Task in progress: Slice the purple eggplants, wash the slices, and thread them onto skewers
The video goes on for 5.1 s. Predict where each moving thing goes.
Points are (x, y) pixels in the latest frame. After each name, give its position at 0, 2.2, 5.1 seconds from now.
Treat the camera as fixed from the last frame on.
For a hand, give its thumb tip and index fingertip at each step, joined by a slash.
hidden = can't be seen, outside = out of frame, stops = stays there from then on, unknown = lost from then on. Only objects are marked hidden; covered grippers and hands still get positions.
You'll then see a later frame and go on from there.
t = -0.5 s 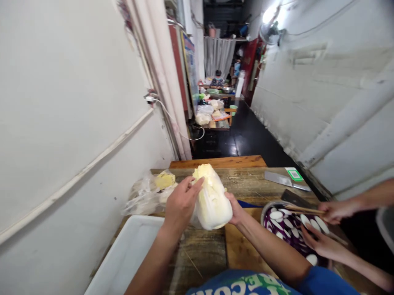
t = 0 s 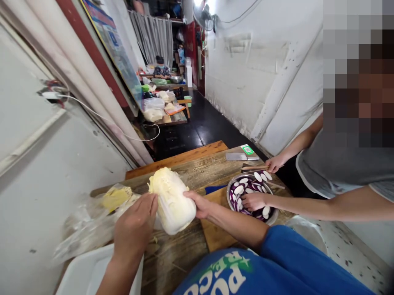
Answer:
pale napa cabbage: (172, 202) (182, 196) (148, 229)
clear plastic wrap: (169, 206) (177, 203) (146, 231)
left hand: (155, 202)/(155, 195) (154, 200)/(151, 195) (150, 217)/(170, 213)
right hand: (182, 193)/(170, 198) (189, 187)/(177, 194) (164, 199)/(162, 200)

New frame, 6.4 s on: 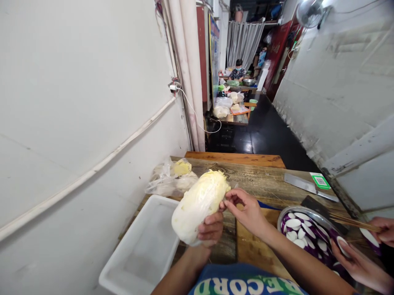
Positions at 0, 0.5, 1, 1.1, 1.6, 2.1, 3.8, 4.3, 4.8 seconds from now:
pale napa cabbage: (199, 206) (212, 200) (229, 192) (231, 190) (241, 183) (237, 191) (257, 194) (239, 199) (216, 197)
clear plastic wrap: (202, 209) (214, 204) (227, 198) (229, 196) (238, 186) (235, 189) (236, 188) (236, 190) (239, 171)
right hand: (227, 202)/(227, 200) (235, 198)/(226, 187) (237, 202)/(227, 187) (241, 197)/(230, 186) (256, 187)/(239, 183) (251, 193)/(234, 191) (278, 190)/(241, 190) (258, 206)/(232, 189) (264, 182)/(257, 156)

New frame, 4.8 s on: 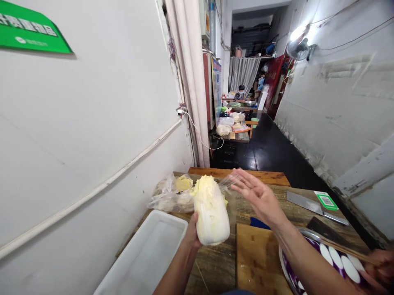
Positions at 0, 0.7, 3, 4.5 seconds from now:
pale napa cabbage: (211, 211) (203, 225) hidden (190, 209)
clear plastic wrap: (225, 184) (235, 184) (304, 185) (236, 213)
left hand: (198, 212)/(213, 208) (187, 233)/(206, 226) unknown
right hand: (244, 194)/(239, 172) (250, 155)/(254, 139) (333, 186)/(315, 168) (244, 202)/(240, 214)

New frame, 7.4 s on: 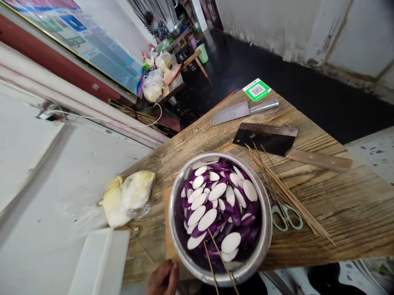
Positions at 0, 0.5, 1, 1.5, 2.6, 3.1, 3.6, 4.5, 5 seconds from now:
white plastic tray: (98, 265) (98, 265) (98, 265) (98, 265) (99, 291) outside (129, 274) (112, 286) (106, 286)
pair of skewers loaded with eggplant slices: (202, 216) (202, 216) (202, 216) (202, 216) hidden hidden (172, 211) (149, 223) (129, 247)

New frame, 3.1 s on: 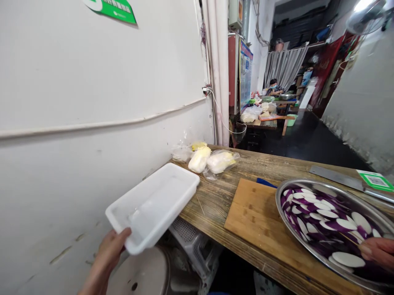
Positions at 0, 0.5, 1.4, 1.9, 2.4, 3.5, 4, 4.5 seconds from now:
white plastic tray: (155, 205) (193, 206) (197, 201) (214, 196) stops
pair of skewers loaded with eggplant slices: hidden (291, 197) (204, 188) (204, 190) stops
left hand: (131, 230)/(130, 227) (176, 226)/(171, 220) (184, 233)/(179, 231) unknown

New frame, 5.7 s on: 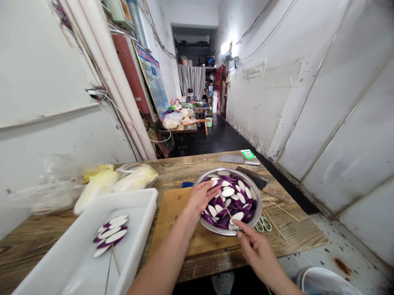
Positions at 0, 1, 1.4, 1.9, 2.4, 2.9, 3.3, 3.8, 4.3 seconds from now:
bamboo skewer: (238, 229) (238, 233) (236, 234) (240, 238) (254, 240) (254, 230) (271, 226) (269, 232) (265, 234)
oval eggplant slice: (213, 184) (214, 186) (215, 188) (220, 190) (237, 202) (241, 211) (259, 205) (257, 212) (250, 217)
left hand: (215, 181)/(213, 182) (216, 184)/(215, 184) (217, 186)/(216, 186) (223, 187)/(220, 187) (240, 201)/(237, 199) (245, 201)/(242, 203) (216, 187)/(219, 183) (218, 191)/(218, 182) (223, 177)/(220, 175)
right hand: (237, 232)/(232, 221) (233, 223)/(225, 216) (232, 223)/(224, 217) (235, 224)/(225, 219) (242, 210)/(239, 220) (247, 215)/(248, 227) (264, 211)/(265, 222) (263, 218)/(262, 228) (257, 221)/(256, 232)

